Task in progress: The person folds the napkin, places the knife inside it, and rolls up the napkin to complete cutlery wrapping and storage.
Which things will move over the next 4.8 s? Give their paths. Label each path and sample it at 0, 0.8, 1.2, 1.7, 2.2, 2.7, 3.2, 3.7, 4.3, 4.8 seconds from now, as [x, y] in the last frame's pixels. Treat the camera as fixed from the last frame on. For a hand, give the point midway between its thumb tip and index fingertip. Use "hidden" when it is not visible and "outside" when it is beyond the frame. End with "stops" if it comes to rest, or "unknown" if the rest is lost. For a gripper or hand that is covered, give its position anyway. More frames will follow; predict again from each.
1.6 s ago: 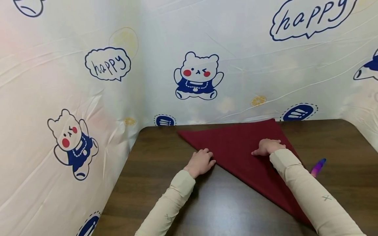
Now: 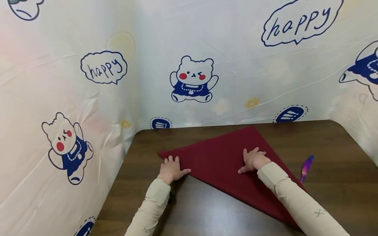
dark red cloth napkin: [234, 165] [230, 172] [231, 174] [232, 174] [232, 173] [233, 173] [232, 173] [228, 174] stops
left hand: [178, 165] [165, 179] [160, 183] [151, 179] [146, 180] [144, 180] [142, 184] [152, 182] [164, 169] [167, 171]
right hand: [237, 161] [231, 169] [233, 171] [265, 168] [273, 171] [273, 169] [275, 170] [264, 166] [260, 159] [258, 159]

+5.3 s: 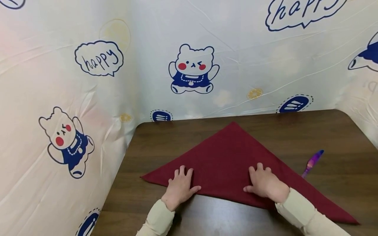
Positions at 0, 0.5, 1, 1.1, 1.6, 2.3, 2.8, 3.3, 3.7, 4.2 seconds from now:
left hand: [191, 179] [188, 179] [184, 180] [183, 180] [172, 180] [160, 183] [154, 185] [151, 185] [149, 185] [142, 185]
right hand: [243, 182] [250, 188] [248, 185] [248, 184] [253, 184] [278, 199] [291, 207] [301, 203] [304, 201] [306, 199]

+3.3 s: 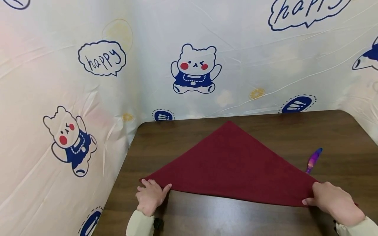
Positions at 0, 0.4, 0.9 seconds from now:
left hand: [153, 184] [150, 184] [144, 184]

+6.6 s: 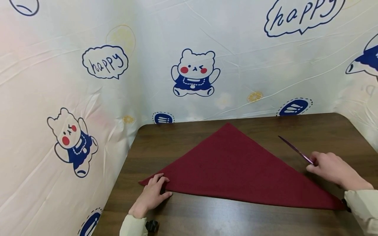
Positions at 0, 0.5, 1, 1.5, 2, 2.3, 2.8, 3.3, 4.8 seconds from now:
iridescent purple table knife: [307, 159] [290, 164] [268, 167] [254, 171] [244, 174] [242, 176] [236, 180] [234, 183] [232, 189]
left hand: [165, 188] [165, 188] [165, 188] [160, 184] [155, 183] stops
right hand: [305, 167] [287, 170] [271, 173] [256, 176] [247, 178] [245, 179] [238, 182] [237, 186] [234, 192]

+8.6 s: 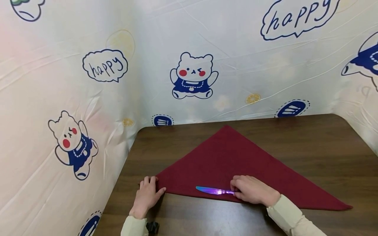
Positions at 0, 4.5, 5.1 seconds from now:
left hand: [155, 185] [183, 173] [200, 174]
right hand: [230, 195] [276, 184] [276, 183]

